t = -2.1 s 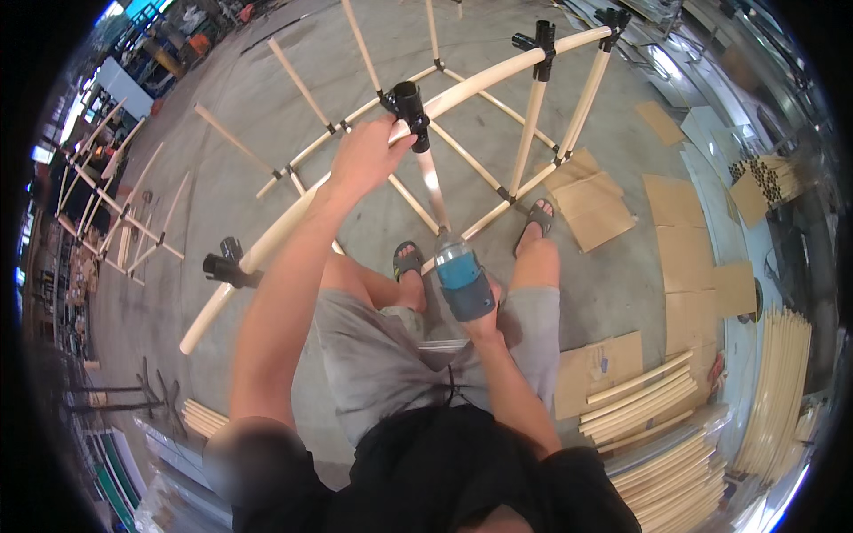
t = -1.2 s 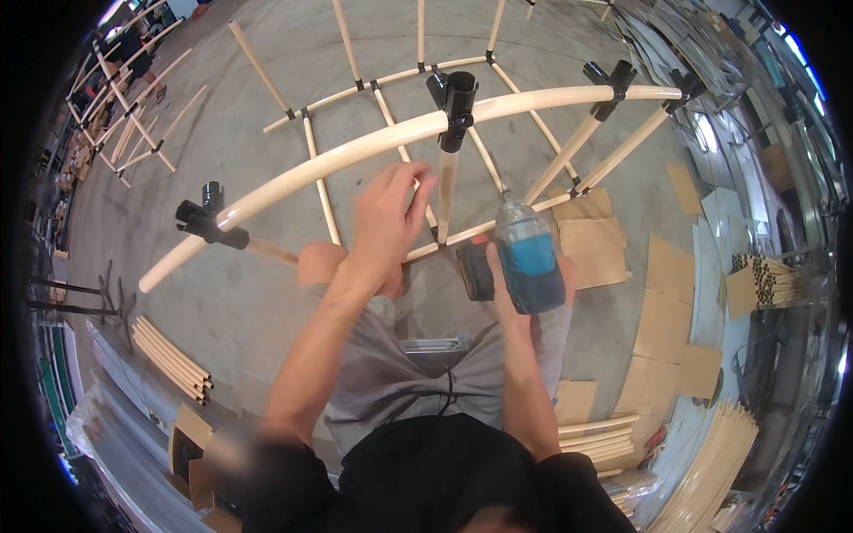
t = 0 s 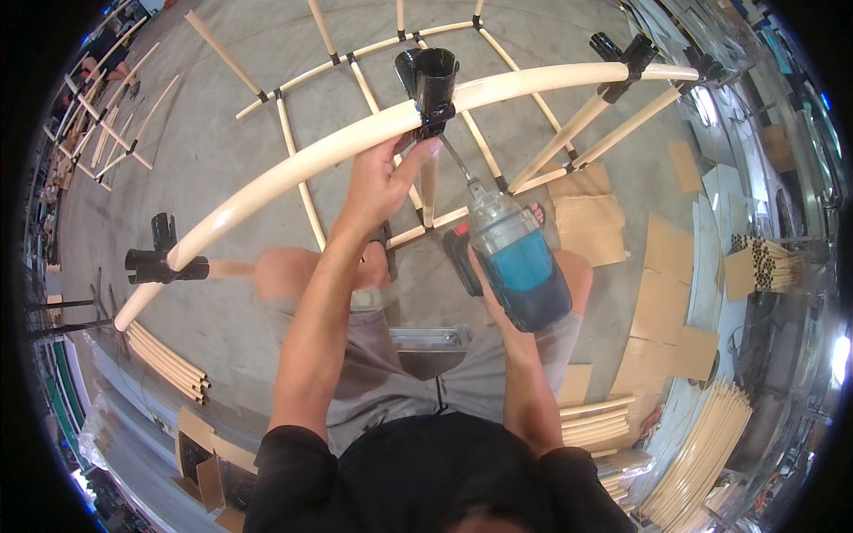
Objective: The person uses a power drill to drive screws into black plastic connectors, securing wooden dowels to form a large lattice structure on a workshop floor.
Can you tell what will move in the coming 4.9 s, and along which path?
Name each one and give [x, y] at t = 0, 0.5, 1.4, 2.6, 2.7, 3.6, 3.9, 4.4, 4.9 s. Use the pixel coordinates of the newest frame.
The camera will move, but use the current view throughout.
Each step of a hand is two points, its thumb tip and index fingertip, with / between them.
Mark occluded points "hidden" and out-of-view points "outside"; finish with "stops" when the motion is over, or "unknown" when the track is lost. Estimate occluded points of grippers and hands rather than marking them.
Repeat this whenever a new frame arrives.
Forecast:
teal and black cordless drill: [514, 261] [507, 263] [501, 263] [532, 248] [533, 253] [569, 245] [595, 200] [616, 190] [628, 189]
left hand: [432, 149]/[431, 120] [436, 150]/[432, 120] [433, 152]/[433, 118] [452, 153]/[449, 124] [453, 151]/[449, 126] [582, 105]/[580, 73] [591, 86]/[571, 67] [598, 90]/[581, 63] [596, 86]/[576, 73]
right hand: [482, 259]/[485, 252] [469, 262]/[475, 242] [469, 251]/[483, 231] [487, 238]/[506, 218] [489, 242]/[508, 219] [558, 254]/[563, 232] [574, 199]/[581, 192] [594, 184]/[594, 179] [606, 177]/[603, 186]

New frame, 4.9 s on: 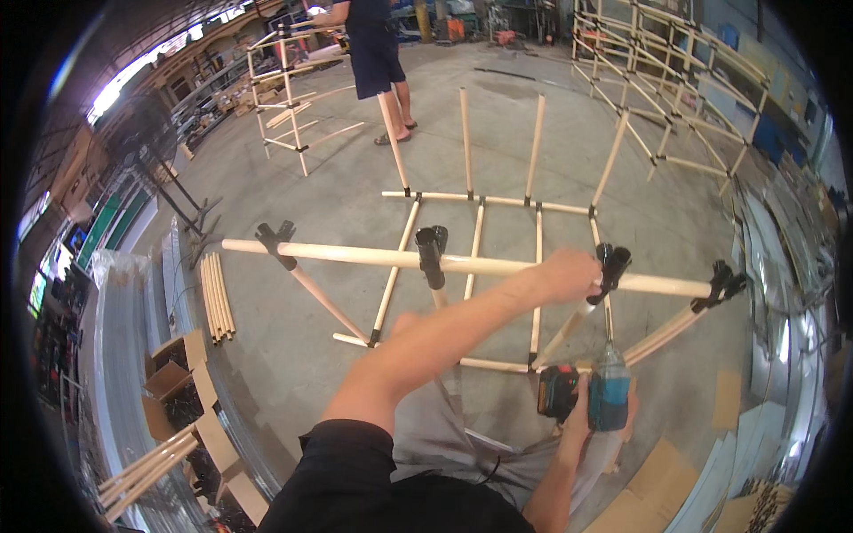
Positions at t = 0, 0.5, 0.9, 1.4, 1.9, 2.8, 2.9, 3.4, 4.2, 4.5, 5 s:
teal and black cordless drill: [601, 392] [584, 389] [582, 362] [581, 375] [582, 372] [580, 369] [581, 369] [577, 369] [585, 391] [594, 390] [594, 385]
left hand: [597, 293]/[588, 279] [597, 296]/[594, 281] [588, 291]/[586, 271] [595, 302]/[582, 280] [591, 301]/[585, 278] [615, 298]/[599, 281] [617, 298]/[603, 279] [604, 296]/[589, 275] [590, 307]/[582, 284] [589, 303]/[581, 291] [597, 269]/[597, 285]
right hand: [584, 374]/[580, 382] [565, 377]/[564, 383] [564, 357]/[572, 355] [559, 369]/[574, 367] [559, 365]/[569, 364] [563, 363]/[570, 360] [561, 363]/[569, 360] [560, 366]/[571, 366] [570, 382]/[571, 384] [580, 376]/[574, 381] [581, 369]/[579, 371]

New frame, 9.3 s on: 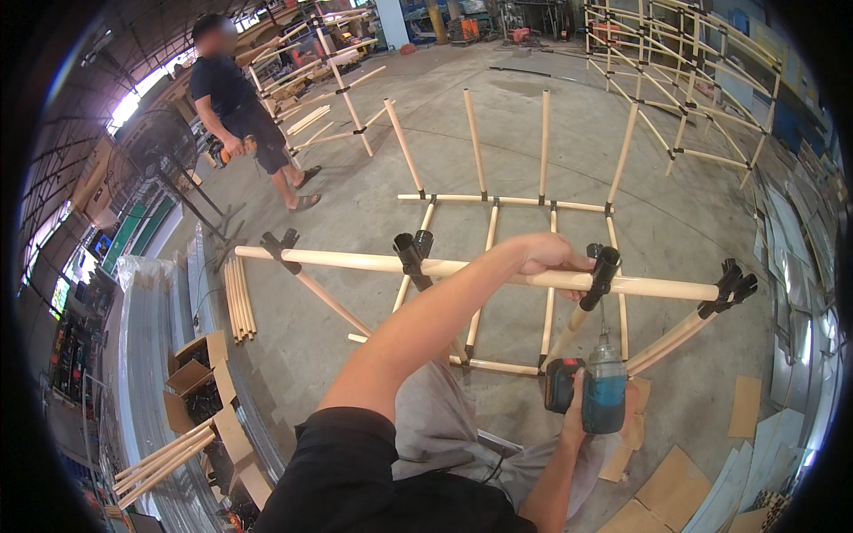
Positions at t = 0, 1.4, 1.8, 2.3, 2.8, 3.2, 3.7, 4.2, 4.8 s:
teal and black cordless drill: [597, 390] [600, 394] [599, 391] [599, 392] [602, 393] [598, 393] [600, 393] [600, 396] [568, 389]
left hand: [594, 260]/[590, 281] [596, 262]/[594, 280] [594, 262]/[593, 282] [595, 262]/[592, 282] [598, 262]/[593, 282] [594, 262]/[591, 282] [596, 262]/[593, 282] [605, 268]/[600, 286] [576, 260]/[577, 278]
right hand: [579, 372]/[582, 372] [581, 373]/[582, 374] [584, 371]/[579, 380] [584, 371]/[584, 374] [579, 375]/[587, 382] [582, 370]/[576, 381] [583, 371]/[578, 381] [576, 379]/[580, 371] [549, 376]/[553, 377]

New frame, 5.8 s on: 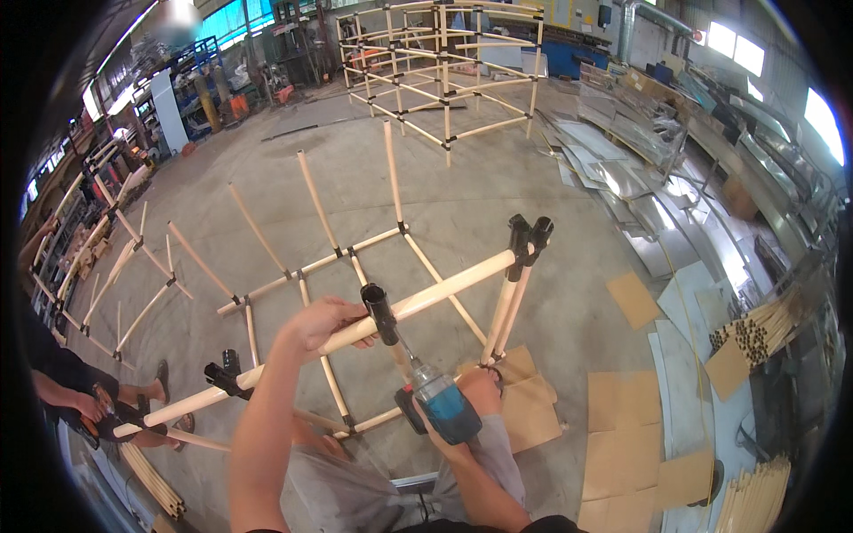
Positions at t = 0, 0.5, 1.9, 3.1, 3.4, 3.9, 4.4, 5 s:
teal and black cordless drill: [443, 402] [473, 395] [456, 401] [471, 385] [468, 388] [474, 388] [460, 394] [461, 400]
left hand: [365, 307]/[376, 319] [399, 296]/[405, 316] [363, 312]/[372, 326] [383, 298]/[391, 317] [380, 299]/[389, 316] [379, 300]/[388, 319] [371, 301]/[380, 314] [373, 305]/[383, 318]
right hand: [413, 406]/[420, 403] [445, 392]/[444, 395] [437, 393]/[438, 395] [445, 382]/[444, 386] [440, 383]/[444, 382] [445, 385]/[452, 377] [426, 396]/[436, 384] [435, 403]/[437, 394]

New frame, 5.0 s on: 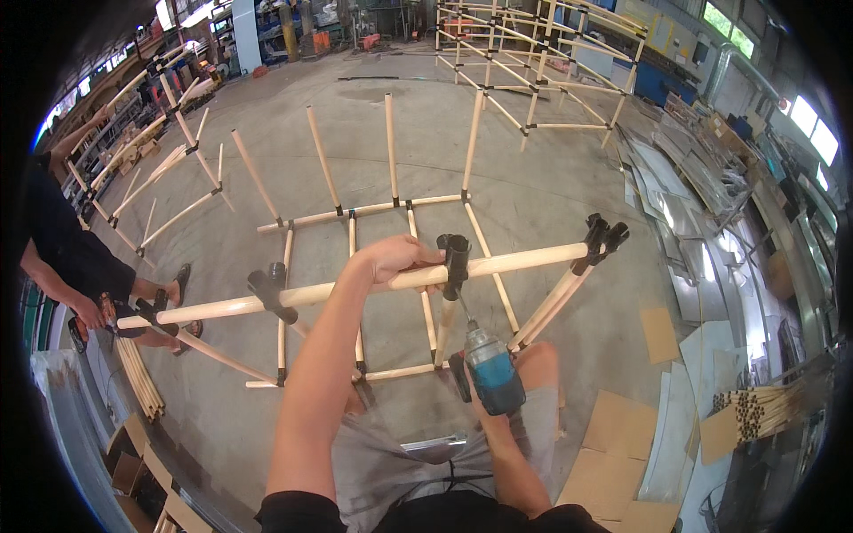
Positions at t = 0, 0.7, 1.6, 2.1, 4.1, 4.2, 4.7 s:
teal and black cordless drill: [490, 372] [476, 376] [476, 367] [469, 361] [608, 336] [611, 329] [623, 341]
left hand: [444, 254]/[448, 270] [438, 256]/[443, 271] [442, 252]/[446, 268] [435, 248]/[436, 262] [579, 258]/[563, 236] [585, 258]/[569, 239] [596, 257]/[577, 241]
right hand: [465, 368]/[470, 359] [457, 383]/[465, 374] [463, 362]/[469, 353] [450, 365]/[467, 351] [587, 329]/[591, 333] [588, 325]/[591, 328] [602, 333]/[607, 326]

